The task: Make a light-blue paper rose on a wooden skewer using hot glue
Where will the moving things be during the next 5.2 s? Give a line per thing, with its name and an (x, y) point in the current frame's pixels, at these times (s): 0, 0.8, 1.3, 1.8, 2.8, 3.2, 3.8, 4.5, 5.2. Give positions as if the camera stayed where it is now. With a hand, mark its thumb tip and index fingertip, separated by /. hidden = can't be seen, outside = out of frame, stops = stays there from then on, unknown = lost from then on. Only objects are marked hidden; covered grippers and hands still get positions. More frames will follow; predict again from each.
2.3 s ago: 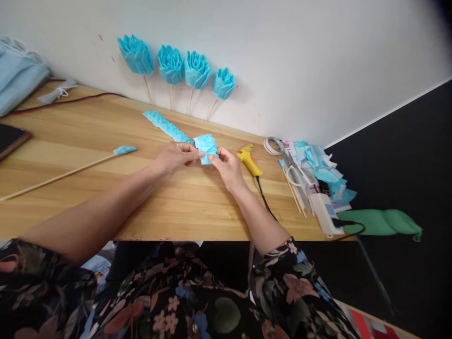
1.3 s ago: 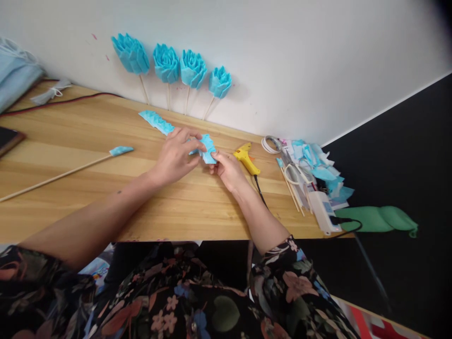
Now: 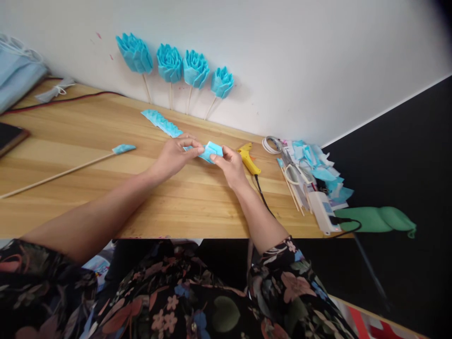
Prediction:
left hand: (203, 147)/(199, 151) (207, 137)/(202, 157) (205, 147)/(196, 153) (206, 146)/(199, 155) (205, 159)/(199, 161) (209, 160)/(198, 161) (206, 155)/(198, 158) (203, 145)/(193, 154) (202, 152)/(201, 154)
right hand: (210, 154)/(214, 158) (211, 153)/(210, 150) (220, 147)/(217, 140) (209, 152)/(214, 158) (206, 152)/(210, 160) (208, 151)/(211, 160) (206, 154)/(212, 162) (211, 152)/(217, 161) (213, 147)/(210, 159)

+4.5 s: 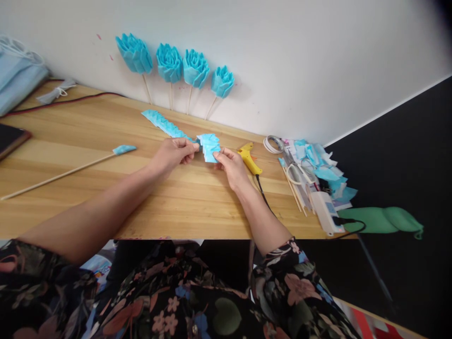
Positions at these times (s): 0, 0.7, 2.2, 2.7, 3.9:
light-blue folded petal strip: (182, 135) (172, 128) (176, 131) stops
right hand: (211, 152)/(218, 161) (214, 147)/(211, 159) (213, 149)/(213, 152) (208, 153)/(210, 158) (212, 147)/(217, 130)

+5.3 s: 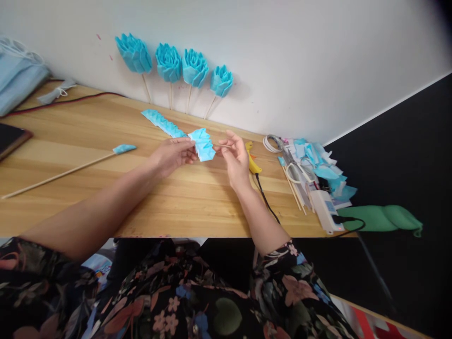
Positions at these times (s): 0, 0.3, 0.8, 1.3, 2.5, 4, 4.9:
light-blue folded petal strip: (181, 134) (180, 134) (179, 134) (179, 133) (180, 135) (189, 144) (189, 144)
left hand: (200, 142)/(196, 150) (200, 144)/(197, 152) (197, 142)/(192, 149) (201, 139)/(196, 147) (202, 146)/(198, 145) (221, 239)/(218, 232) (158, 248)/(153, 257)
right hand: (221, 143)/(222, 130) (220, 142)/(215, 138) (228, 139)/(219, 136) (211, 149)/(213, 142) (209, 148)/(210, 154) (240, 256)/(200, 231) (211, 197)/(213, 175)

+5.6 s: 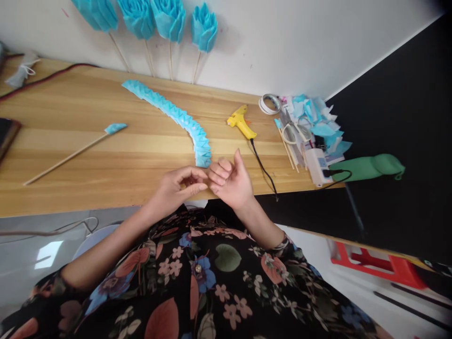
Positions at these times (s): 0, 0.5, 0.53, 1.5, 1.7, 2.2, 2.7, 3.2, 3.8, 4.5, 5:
left hand: (210, 184)/(205, 183) (213, 176)/(200, 175) (213, 174)/(202, 173) (198, 162)/(200, 167) (195, 159)/(192, 169) (197, 160)/(200, 164) (181, 156)/(183, 162) (196, 164)/(197, 163) (182, 143)/(177, 156) (212, 163)/(203, 183) (206, 166)/(200, 176)
right hand: (239, 140)/(226, 173) (227, 136)/(218, 171) (227, 136)/(217, 171) (216, 160)/(196, 168) (212, 164)/(193, 167) (225, 150)/(196, 164) (213, 164)/(188, 159) (227, 148)/(197, 151) (225, 146)/(194, 148) (232, 146)/(202, 154) (231, 162)/(208, 150)

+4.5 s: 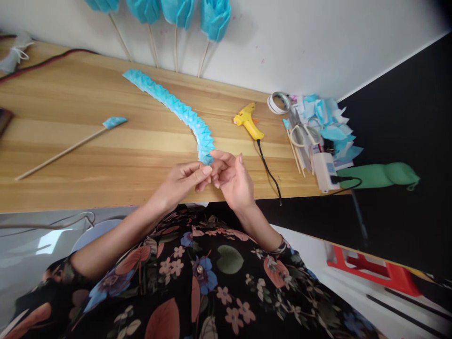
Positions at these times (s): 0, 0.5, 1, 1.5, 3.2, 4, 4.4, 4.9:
light-blue folded petal strip: (183, 111) (183, 111) (183, 111) (183, 111) hidden (203, 134) stops
wooden skewer with small blue tip: (73, 147) (73, 147) (73, 147) (73, 147) (73, 147) (73, 147) (73, 147) (91, 105)
left hand: (217, 167)/(206, 186) (211, 170)/(203, 179) (200, 149)/(191, 161) (199, 160)/(184, 185) (115, 228)/(135, 216) (171, 169)/(175, 153) (88, 134)/(83, 124) (94, 118)/(96, 116)
right hand: (239, 148)/(206, 155) (238, 166)/(212, 151) (250, 135)/(225, 128) (252, 136)/(231, 133) unknown

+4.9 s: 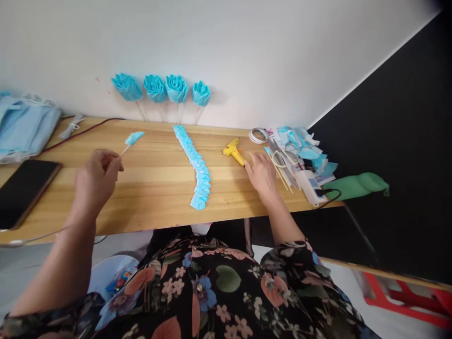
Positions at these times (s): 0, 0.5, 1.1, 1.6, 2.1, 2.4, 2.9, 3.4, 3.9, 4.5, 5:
wooden skewer with small blue tip: (121, 154) (176, 141) (176, 134) (183, 137) stops
yellow hot glue gun: (234, 151) (242, 148) (232, 121) (226, 136) (225, 136) (225, 136) (224, 137) (228, 135) (226, 135) (229, 134) (230, 133)
left hand: (119, 162)/(120, 161) (175, 146)/(179, 142) (175, 142)/(179, 136) (178, 145)/(186, 141) stops
right hand: (246, 162)/(246, 155) (242, 152)/(240, 154) (231, 130)/(222, 134) (224, 146)/(213, 151) (221, 145)/(212, 150) (221, 146)/(212, 149) (220, 146)/(211, 150) (223, 142)/(214, 146) stops

